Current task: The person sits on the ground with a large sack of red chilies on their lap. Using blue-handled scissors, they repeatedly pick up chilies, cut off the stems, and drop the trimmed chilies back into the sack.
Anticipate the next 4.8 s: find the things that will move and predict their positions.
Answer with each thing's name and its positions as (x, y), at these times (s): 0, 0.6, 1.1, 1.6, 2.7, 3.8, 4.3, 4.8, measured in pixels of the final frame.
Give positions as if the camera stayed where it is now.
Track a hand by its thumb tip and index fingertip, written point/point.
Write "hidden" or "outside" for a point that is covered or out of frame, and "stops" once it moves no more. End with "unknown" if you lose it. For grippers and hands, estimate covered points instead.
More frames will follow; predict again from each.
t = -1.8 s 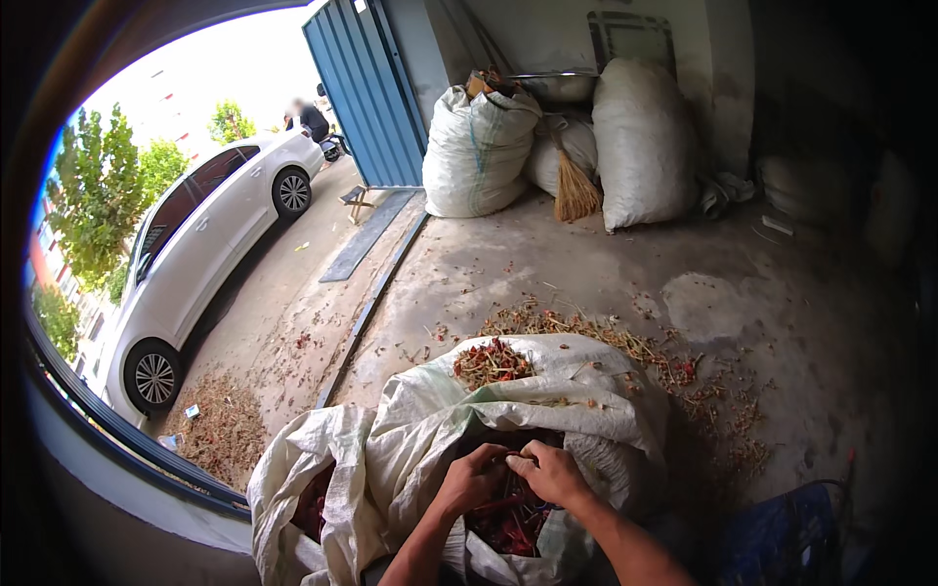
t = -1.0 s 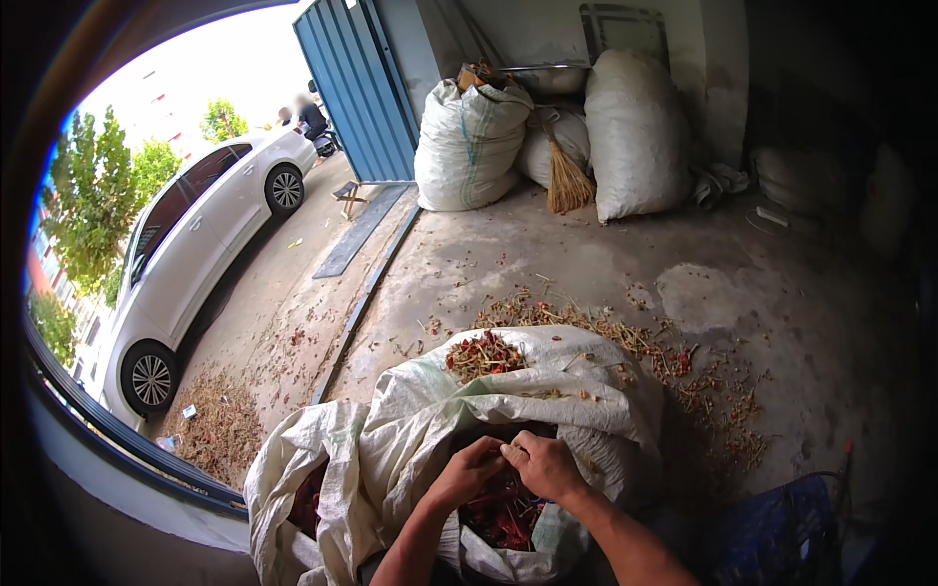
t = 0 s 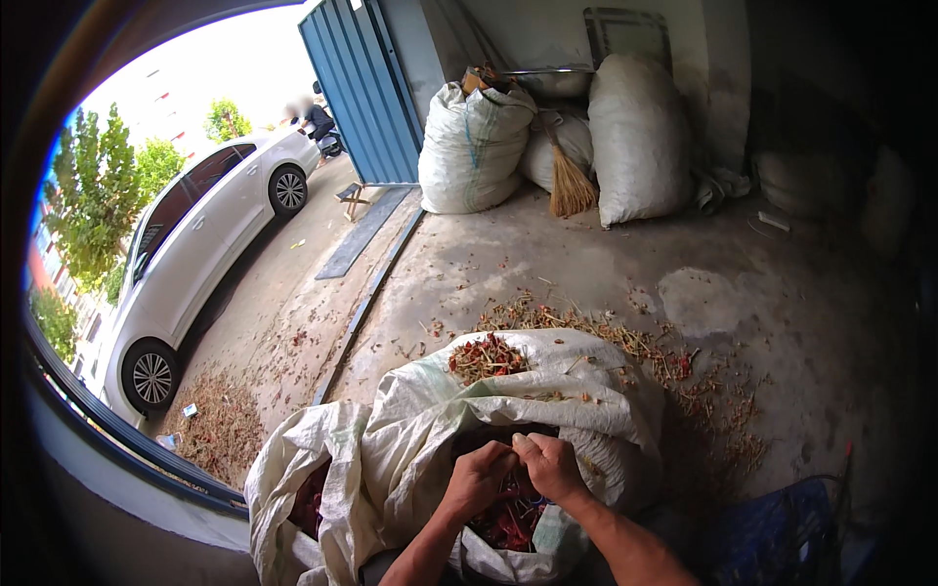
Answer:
bunch of dried red chilies: (509, 461) (482, 474) (487, 473) (495, 469) (472, 452) hidden (490, 466) (496, 466)
left hand: (514, 458)/(512, 457) (498, 476)/(480, 471) (503, 464)/(492, 469) (501, 464)/(502, 462) (472, 449)/(468, 443) (479, 456)/(479, 431) (497, 461)/(500, 456) (499, 459)/(503, 459)
right hand: (517, 437)/(528, 459) (516, 462)/(525, 452) (510, 525)/(515, 519) (507, 476)/(511, 457) (511, 443)/(513, 468) (511, 447)/(519, 463) (504, 445)/(517, 473) (512, 443)/(517, 470)

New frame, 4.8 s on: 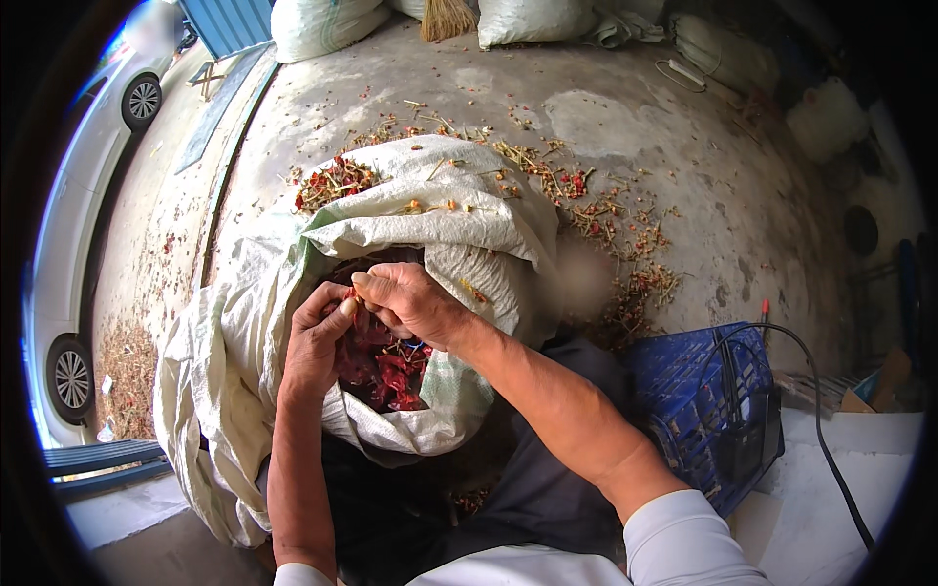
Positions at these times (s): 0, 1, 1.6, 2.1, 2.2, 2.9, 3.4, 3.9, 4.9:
blue-handled scissors: (415, 344) (415, 344) (415, 344) hidden hidden hidden (424, 296) (415, 290) (346, 369)
bunch of dried red chilies: (349, 311) (349, 326) (322, 292) (328, 305) (343, 309) (349, 305) (348, 313) (361, 315) (310, 327)
left hand: (353, 300)/(358, 300) (353, 329)/(350, 321) (320, 288)/(325, 282) (345, 307)/(328, 286) (354, 312)/(340, 291) (357, 312)/(348, 302) (362, 319)/(352, 313) (374, 321)/(362, 311) (322, 307)/(324, 304)
right hand: (360, 276)/(375, 311) (363, 300)/(375, 290) (370, 296)/(367, 284) (355, 298)/(366, 283) (352, 302)/(365, 290) (386, 297)/(396, 297) (421, 339)/(420, 333) (415, 346)/(412, 334) (391, 388)/(360, 369)

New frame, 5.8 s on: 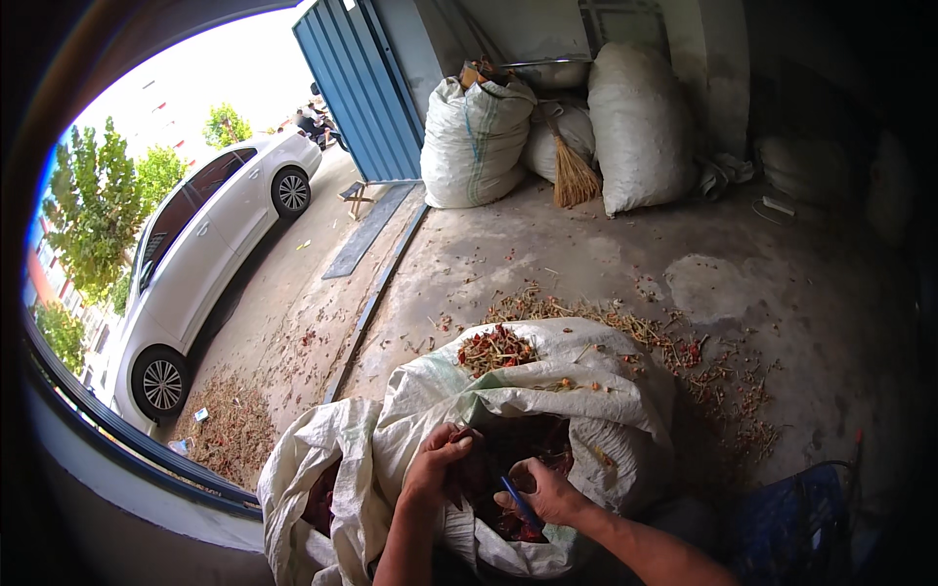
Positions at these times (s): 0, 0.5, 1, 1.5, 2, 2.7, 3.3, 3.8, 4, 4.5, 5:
blue-handled scissors: (516, 495) (514, 472) (514, 475) (529, 464) (537, 464) (589, 405) (565, 444) (570, 462) (569, 466) (592, 472) (592, 472)
bunch of dried red chilies: (460, 457) (463, 448) (472, 455) (469, 439) (467, 444) (406, 454) hidden hidden hidden hidden hidden
large white woven sack of chilies: (525, 426) (525, 426) (525, 426) (525, 426) (525, 426) (525, 426) (525, 426) (544, 443) stops
left hand: (468, 440)/(474, 436) (473, 442)/(470, 435) (488, 453)/(483, 445) (484, 443)/(480, 432) (475, 440)/(475, 434) (413, 428)/(412, 406) (328, 483)/(319, 469) (457, 448)/(458, 425) (472, 448)/(475, 425) (494, 464)/(492, 459) (512, 452)/(514, 438)
right hand: (496, 498)/(508, 478) (496, 493)/(517, 452) (501, 486)/(526, 460) (495, 479)/(524, 466) (507, 464)/(503, 479) (616, 369)/(577, 376) (545, 417)/(537, 422) (555, 463)/(574, 454) (577, 452)/(575, 450) (537, 473)/(543, 459) (520, 461)/(529, 456)

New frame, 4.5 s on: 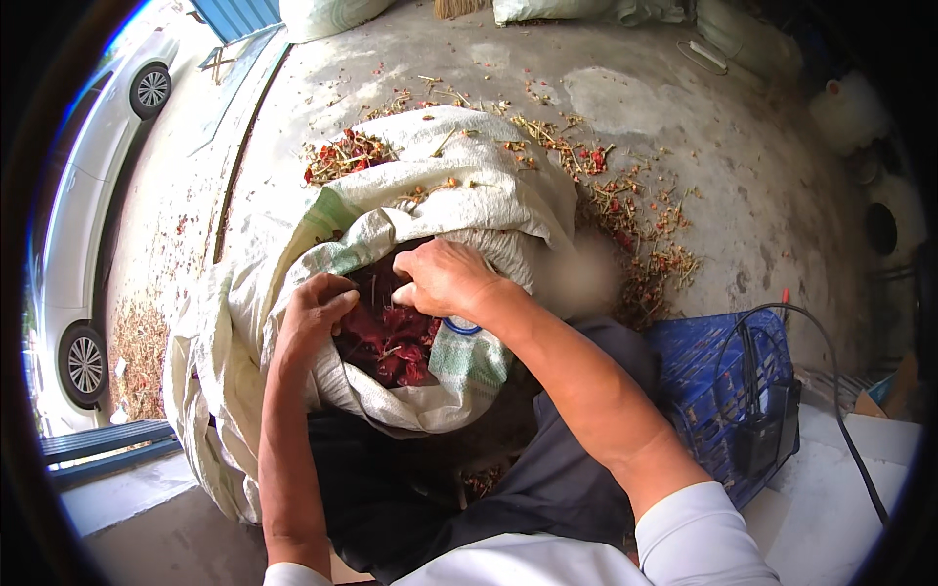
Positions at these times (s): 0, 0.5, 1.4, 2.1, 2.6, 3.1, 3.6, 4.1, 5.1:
bunch of dried red chilies: hidden (357, 274) (301, 278) (323, 296) (331, 285) (339, 275) (331, 282) (351, 305) (352, 289)
left hand: (354, 296)/(353, 291) (369, 276)/(369, 257) (326, 260)/(311, 272) (339, 282)/(344, 285) (347, 290)/(346, 269) (338, 268)/(347, 254) (340, 276)/(334, 260) (370, 314)/(356, 307) (373, 300)/(363, 279)
right hand: (407, 298)/(413, 279) (381, 286)/(393, 277) (409, 316)/(409, 313) (380, 290)/(380, 281) (357, 284)/(364, 272) (368, 262)/(370, 258) (372, 292)/(371, 297) (392, 287)/(390, 284) (367, 275)/(385, 272)

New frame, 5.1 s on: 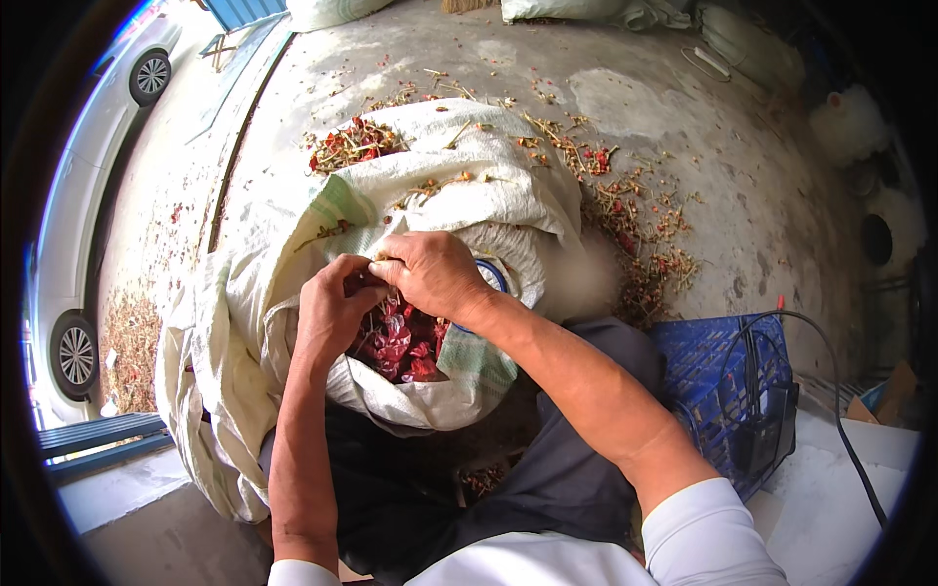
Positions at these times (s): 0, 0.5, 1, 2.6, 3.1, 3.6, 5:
bunch of dried red chilies: (359, 281) (359, 269) (349, 296) (379, 272) (371, 289) (373, 278) (317, 261)
left hand: (380, 294)/(370, 272) (374, 271)/(369, 264) (355, 275)/(355, 269) (387, 280)/(386, 250) (397, 303)/(391, 262) (398, 277)/(389, 267) (339, 249)/(333, 254)
right hand: (376, 268)/(395, 264) (367, 239)/(377, 242) (504, 117)/(499, 129) (384, 275)/(388, 254) (387, 297)/(392, 280) (384, 254)/(394, 245) (406, 340)/(407, 332)

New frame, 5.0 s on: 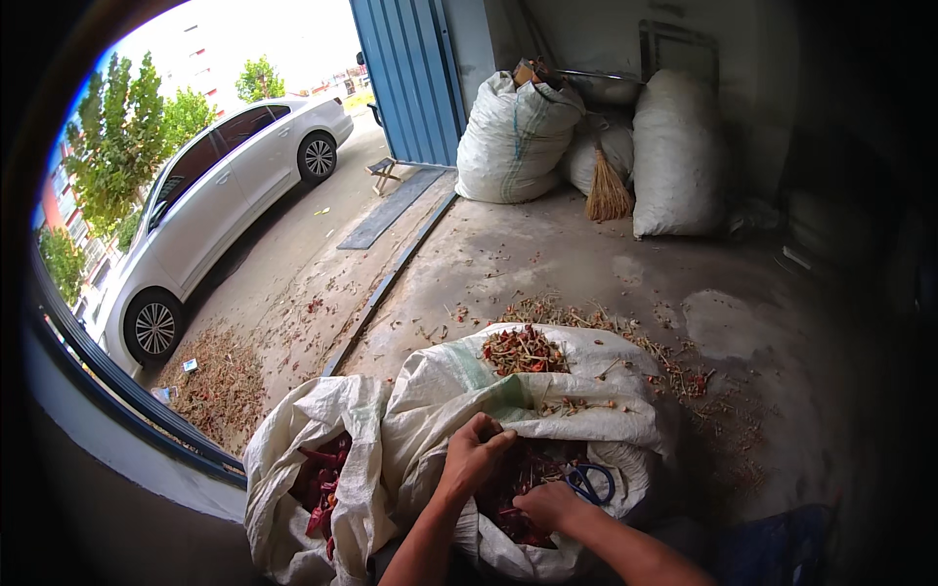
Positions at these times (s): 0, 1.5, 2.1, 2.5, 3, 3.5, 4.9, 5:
bunch of dried red chilies: (490, 437) (484, 453) (458, 451) (458, 458) (444, 450) (446, 450) (498, 448) (498, 451)
left hand: (511, 434)/(502, 435) (502, 444)/(498, 441) (464, 417)/(465, 417) (460, 418)/(462, 419) (433, 405)/(439, 409) (438, 406)/(441, 410) (510, 453)/(509, 431) (510, 452)/(511, 433)
right hand: (523, 511)/(525, 506) (535, 496)/(537, 490) (538, 470)/(538, 469) (539, 474)/(541, 470) (510, 464)/(514, 459) (492, 487)/(487, 485) (519, 439)/(527, 441) (520, 435)/(529, 438)

